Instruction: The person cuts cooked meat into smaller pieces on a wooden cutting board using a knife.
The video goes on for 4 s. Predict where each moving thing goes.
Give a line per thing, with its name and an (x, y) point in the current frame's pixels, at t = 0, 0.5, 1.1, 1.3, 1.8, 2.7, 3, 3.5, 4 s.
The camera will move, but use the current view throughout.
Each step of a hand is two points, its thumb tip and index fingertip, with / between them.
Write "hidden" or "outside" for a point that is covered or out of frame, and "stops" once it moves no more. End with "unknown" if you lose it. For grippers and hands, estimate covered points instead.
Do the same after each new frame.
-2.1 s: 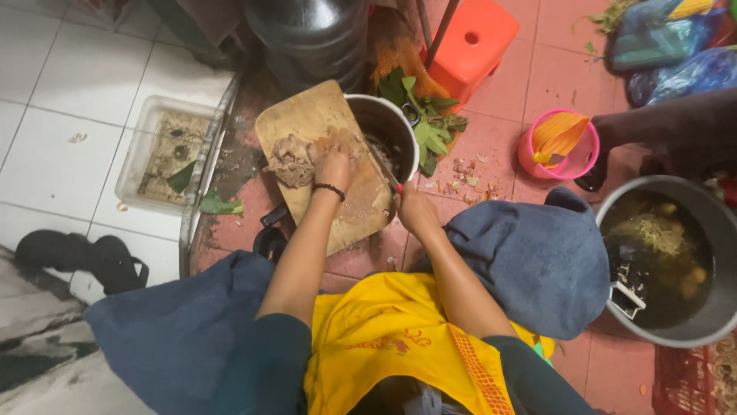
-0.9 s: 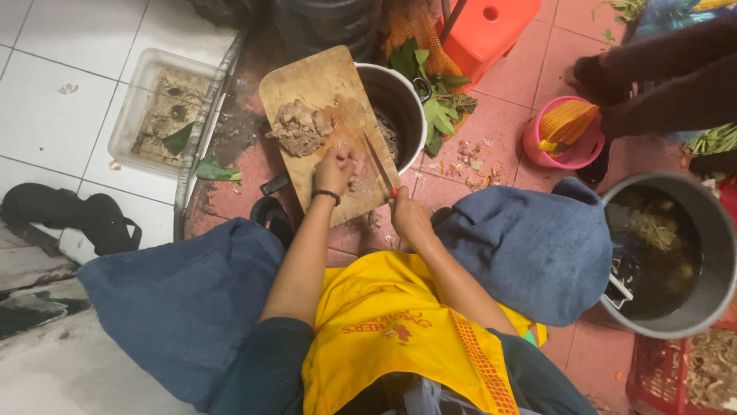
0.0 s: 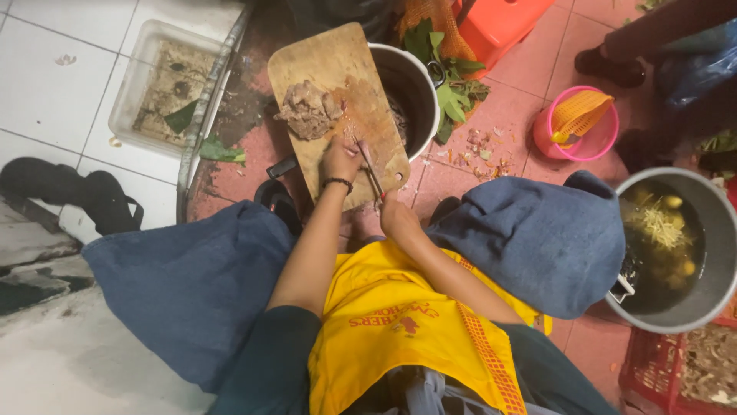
red-handled knife: (372, 175) (372, 182) (371, 174) (367, 169) (362, 155) (357, 149) (366, 158) (378, 159) (369, 182)
chunk of cooked meat: (357, 150) (358, 150) (358, 142) (357, 150) (359, 163) (362, 160) (355, 171) (355, 161) (350, 153)
left hand: (362, 153)/(350, 149) (362, 149)/(345, 137) (361, 146)/(348, 137) (362, 154)/(346, 146) (365, 171)/(357, 163) (365, 168)/(364, 155) (363, 169)/(353, 165) (351, 166)/(343, 145) (353, 163)/(346, 151)
right hand: (383, 204)/(390, 200) (389, 211)/(390, 208) (381, 197)/(385, 199) (382, 192)/(385, 190) (378, 188)/(383, 187) (378, 188)/(382, 180) (379, 183)/(387, 179) (392, 192)/(399, 186) (385, 217)/(391, 213)

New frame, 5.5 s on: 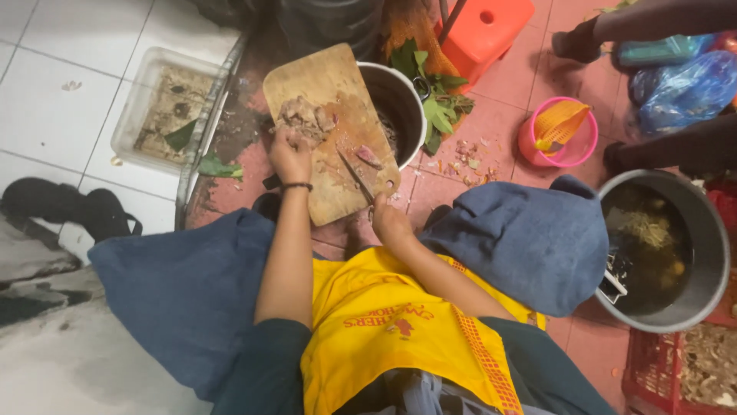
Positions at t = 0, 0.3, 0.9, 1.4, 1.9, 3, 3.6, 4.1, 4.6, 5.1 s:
red-handled knife: (357, 179) (358, 176) (368, 183) (367, 189) (361, 186) (376, 213) (373, 175) (371, 182) (367, 171) (364, 179)
chunk of cooked meat: (299, 141) (333, 174) (343, 164) (341, 163) (339, 166) (339, 171) (342, 166) (345, 156) (347, 148) (343, 148)
left hand: (299, 137)/(295, 134) (326, 168)/(320, 165) (349, 168)/(346, 160) (344, 164)/(345, 166) (345, 171)/(344, 168) (333, 172)/(332, 166) (343, 168)/(343, 164) (350, 166)/(348, 161) (347, 157)/(350, 152) (344, 165)/(346, 163)
right hand: (378, 207)/(382, 204) (373, 208)/(383, 200) (383, 212)/(392, 209) (385, 216)/(392, 212) (381, 210)/(383, 203) (400, 235)/(406, 228) (386, 206)/(397, 201) (388, 211)/(399, 207) (383, 195)/(384, 192) (381, 202)/(386, 199)

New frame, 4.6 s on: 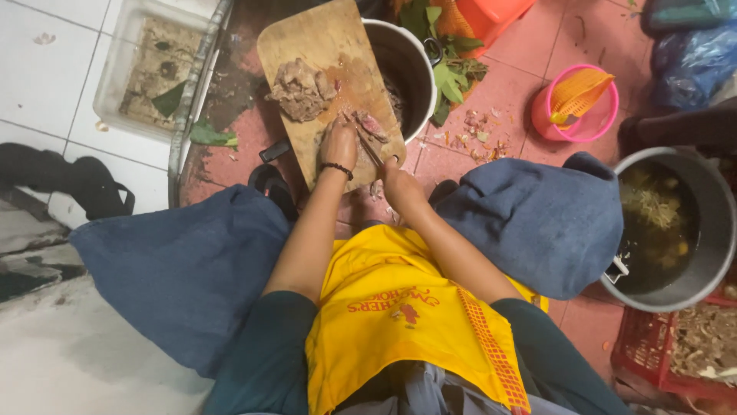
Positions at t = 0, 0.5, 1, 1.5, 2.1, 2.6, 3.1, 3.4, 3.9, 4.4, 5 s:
red-handled knife: (371, 149) (367, 158) (373, 154) (372, 162) (367, 151) (372, 159) (369, 162) (357, 138) (357, 147) (375, 151) (380, 159)
chunk of cooked meat: (349, 122) (344, 123) (316, 134) (342, 125) (345, 120) (344, 137) (342, 134) (340, 122) (346, 141) (345, 149) (348, 142)
left hand: (349, 133)/(351, 127) (346, 141)/(348, 140) (328, 138)/(323, 139) (349, 140)/(348, 136) (348, 131)/(348, 129) (346, 144)/(348, 141) (347, 140)/(344, 138) (345, 130)/(346, 130) (345, 145)/(346, 144) (354, 155)/(348, 151) (354, 153)/(353, 146)
right hand: (387, 174)/(389, 170) (385, 183)/(390, 179) (392, 187)/(400, 184) (390, 193)/(398, 188) (387, 179)/(388, 168) (391, 187)/(399, 172) (387, 191)/(395, 186) (382, 168)/(384, 164) (383, 179)/(384, 168) (391, 181)/(396, 179) (399, 193)/(406, 189)

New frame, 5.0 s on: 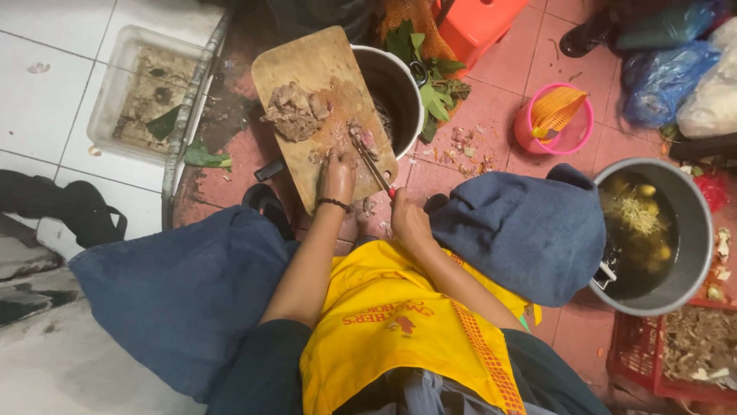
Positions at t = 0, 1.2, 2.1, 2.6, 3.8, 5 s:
red-handled knife: (375, 171) (369, 176) (366, 177) (374, 164) (367, 180) (370, 185)
chunk of cooked meat: (344, 154) (340, 148) (337, 159) (339, 137) (341, 154) (340, 154)
left hand: (351, 165)/(349, 158) (341, 156)/(340, 148) (339, 157)/(335, 156) (347, 137)/(347, 133) (349, 162)/(346, 158) (341, 157)/(340, 156)
right hand: (395, 203)/(401, 199) (390, 204)/(397, 201) (385, 207)/(390, 202) (390, 194)/(397, 186) (385, 208)/(392, 206) (390, 217)/(395, 216)

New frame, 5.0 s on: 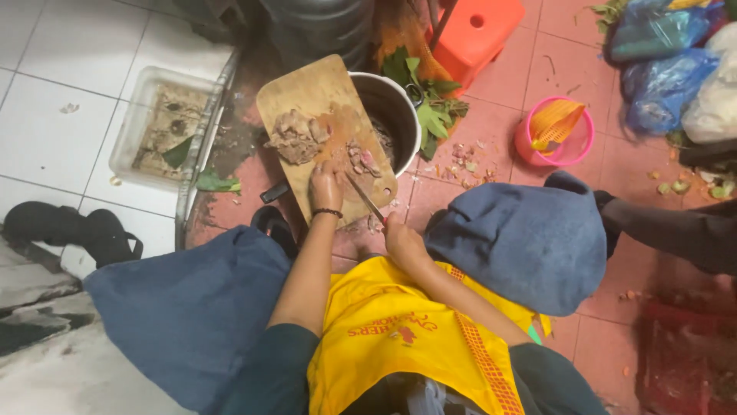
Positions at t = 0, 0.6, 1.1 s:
red-handled knife: (366, 198) (355, 195) (395, 171)
small cut meat pieces: (363, 160) (370, 156) (392, 153)
left hand: (337, 173)/(335, 172) (377, 167)/(380, 163) (355, 179)/(355, 174)
right hand: (387, 228)/(393, 226) (384, 219)/(385, 214) (413, 202)/(416, 200)

